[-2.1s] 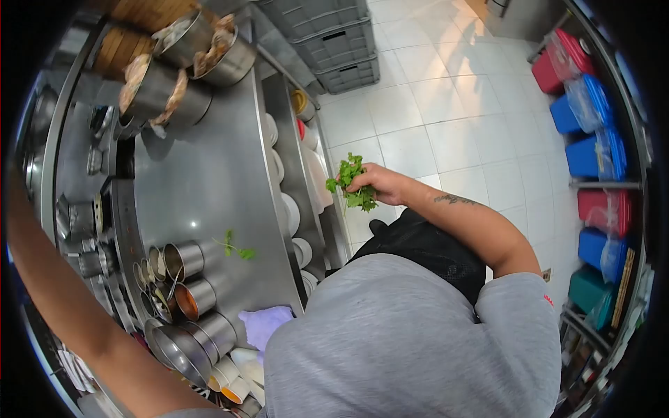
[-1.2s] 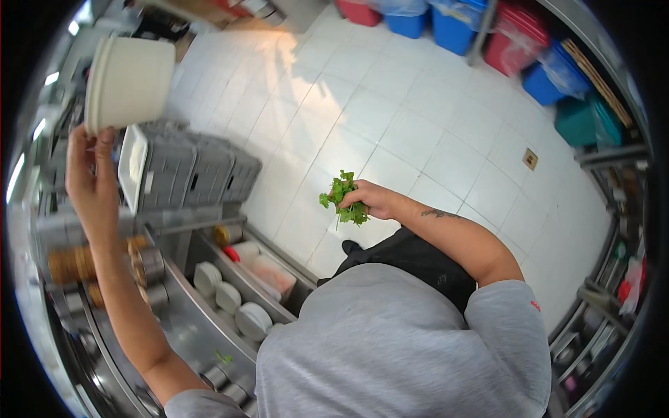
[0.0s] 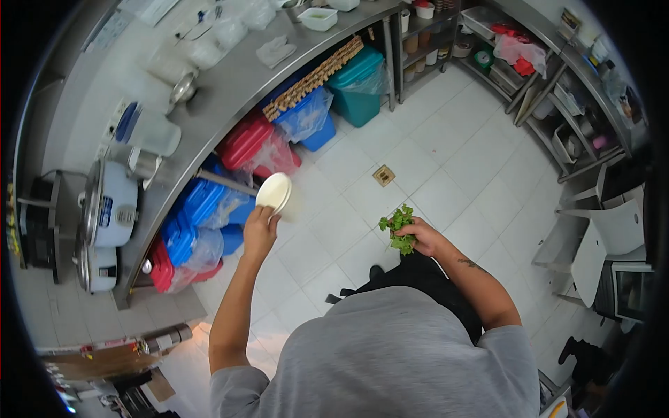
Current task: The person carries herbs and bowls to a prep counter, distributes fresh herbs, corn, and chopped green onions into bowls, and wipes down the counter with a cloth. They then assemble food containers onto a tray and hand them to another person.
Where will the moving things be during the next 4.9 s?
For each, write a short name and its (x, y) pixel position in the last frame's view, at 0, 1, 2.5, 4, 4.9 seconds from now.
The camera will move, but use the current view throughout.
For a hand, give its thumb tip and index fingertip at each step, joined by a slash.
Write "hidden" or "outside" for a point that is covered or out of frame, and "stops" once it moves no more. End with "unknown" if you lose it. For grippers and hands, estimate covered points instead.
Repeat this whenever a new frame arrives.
bunch of fresh green herbs: (399, 228) (419, 19) outside outside outside
wide empty white paper bowl: (275, 195) (373, 21) outside stops
left hand: (277, 217)/(273, 211) (376, 13)/(375, 8) outside outside (309, 19)/(304, 25)
right hand: (396, 232)/(388, 223) (421, 10)/(413, 9) outside outside outside

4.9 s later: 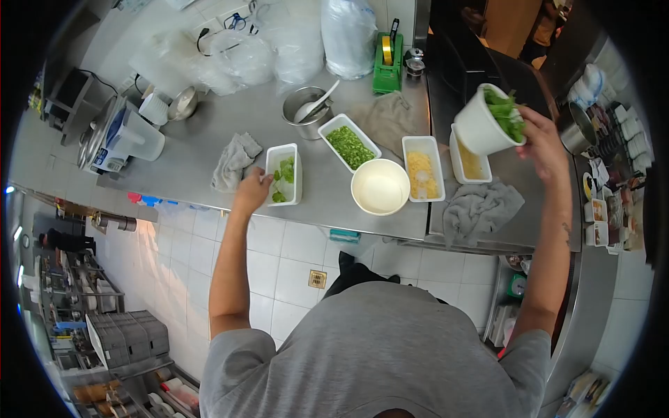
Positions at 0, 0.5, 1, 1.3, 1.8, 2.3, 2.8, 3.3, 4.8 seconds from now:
bunch of fresh green herbs: (505, 114) (301, 131) (269, 147) (265, 145) (259, 144) (264, 145) (268, 146) stops
small white paper tub: (489, 120) (299, 138) (269, 147) stops
white rectangular container with herb leaves: (282, 175) (248, 176) (221, 166) (228, 160) (226, 159) (224, 159) (224, 159) (227, 156) (252, 110)
left hand: (267, 175)/(261, 174) (235, 172)/(232, 167) (210, 161)/(209, 155) (216, 155)/(216, 149) (217, 154)/(216, 146) (214, 154)/(214, 147) (216, 153)/(216, 146) (217, 152)/(218, 145) (235, 126)/(230, 128)
right hand: (518, 120)/(509, 108) (322, 132)/(308, 107) (282, 149)/(285, 126) (272, 157)/(278, 122) (267, 150)/(273, 145) (274, 132)/(274, 145) (278, 131)/(285, 132) (280, 127)/(274, 122) (317, 134)/(320, 135)

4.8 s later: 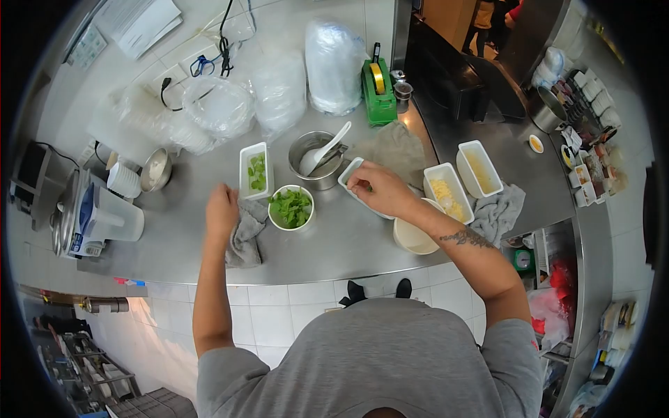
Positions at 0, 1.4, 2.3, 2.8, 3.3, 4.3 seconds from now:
bunch of fresh green herbs: (291, 208) (285, 211) (286, 213) (287, 214) (289, 216) (282, 219)
left hand: (237, 191)/(231, 194) (278, 190)/(282, 186) (282, 194)/(286, 189) (280, 202)/(287, 198) stops
right hand: (353, 190)/(354, 189) (297, 199)/(299, 191) (292, 204)/(293, 197) (294, 205)/(297, 201) (294, 205)/(297, 199) (292, 211)/(293, 205)

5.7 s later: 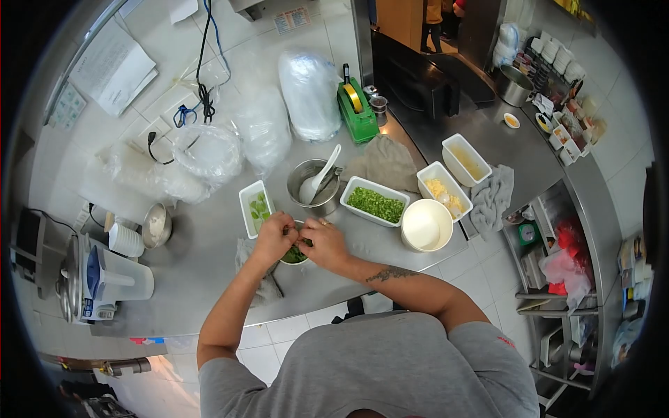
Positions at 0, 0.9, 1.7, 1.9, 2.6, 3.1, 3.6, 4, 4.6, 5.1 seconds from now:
bunch of fresh green herbs: (294, 250) (281, 241) (283, 245) (284, 244) (286, 242) (289, 243) (295, 240) (300, 242) (300, 241) (294, 247)
small white paper tub: (294, 251) (290, 234) (289, 243) (289, 243) (289, 243) (291, 243) (293, 241) (290, 242) (289, 242) (291, 249)
left hand: (292, 230)/(289, 229) (250, 241)/(254, 238) (251, 252)/(255, 259) (246, 251)/(250, 257) (327, 265)/(330, 244) (267, 245)/(266, 243) (289, 245)/(282, 241) (296, 244)/(295, 237) (300, 249)/(296, 237) (285, 246)/(283, 233)
right hand: (299, 243)/(302, 238) (282, 257)/(279, 232) (294, 242)/(289, 230) (293, 238)/(290, 231) (324, 218)/(315, 231) (305, 240)/(311, 231) (308, 247)/(312, 233) (306, 251)/(309, 237) (304, 251)/(307, 238) (316, 230)/(310, 245)

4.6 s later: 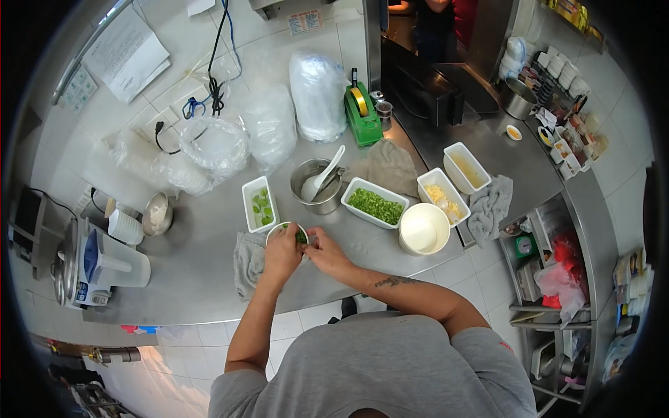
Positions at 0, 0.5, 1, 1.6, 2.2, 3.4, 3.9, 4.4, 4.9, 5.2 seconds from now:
white rectangular container with herb leaves: (259, 204) (259, 204) (259, 204) (259, 204) (261, 203) (239, 206) (233, 208) stops
steel pot with white ladle: (316, 185) (316, 185) (316, 185) (316, 185) (316, 185) (315, 185) (271, 181) stops
left hand: (299, 245)/(295, 233) (285, 240)/(284, 228) (336, 244)/(337, 225) (292, 210)/(293, 207) (253, 205)/(243, 184) (286, 184)/(283, 180) (237, 189)/(235, 189) (297, 220)/(294, 215) (293, 214)/(292, 210) (293, 199)/(288, 197)
right hand: (302, 247)/(306, 235) (316, 227)/(309, 241) (331, 210)/(321, 224) (334, 195)/(316, 210) (361, 199)/(350, 197) (487, 205)/(489, 203) (485, 201)/(488, 205) stops

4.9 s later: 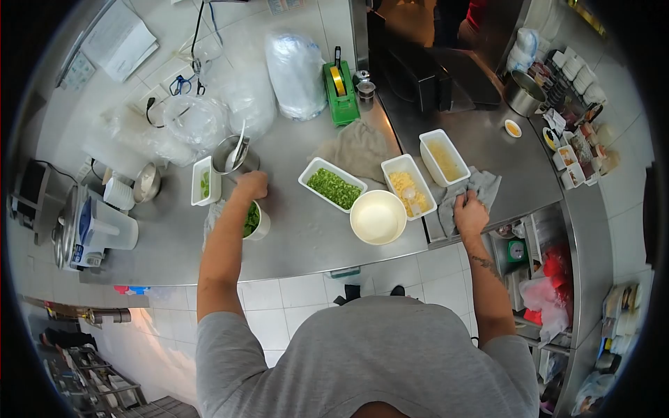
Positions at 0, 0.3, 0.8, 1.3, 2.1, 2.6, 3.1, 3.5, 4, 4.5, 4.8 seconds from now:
bunch of fresh green herbs: (251, 219) (251, 219) (251, 219) (251, 219) (251, 219) (274, 186) (390, 114) (385, 120) stops
small white paper tub: (255, 222) (255, 222) (255, 222) (255, 222) (255, 222) (275, 192) (386, 117) (384, 125) stops
white container of chopped green onions: (332, 185) (332, 185) (334, 187) (286, 151) (284, 145) stops
left hand: (258, 189)/(260, 185) (255, 176)/(252, 173) (317, 183)/(307, 171) (269, 148)/(263, 138) (287, 205)/(268, 179) (289, 199)/(266, 163) (400, 134)/(390, 93) (363, 139)/(359, 135) (257, 194)/(253, 188) (209, 175)/(207, 173) (341, 180)/(344, 165)

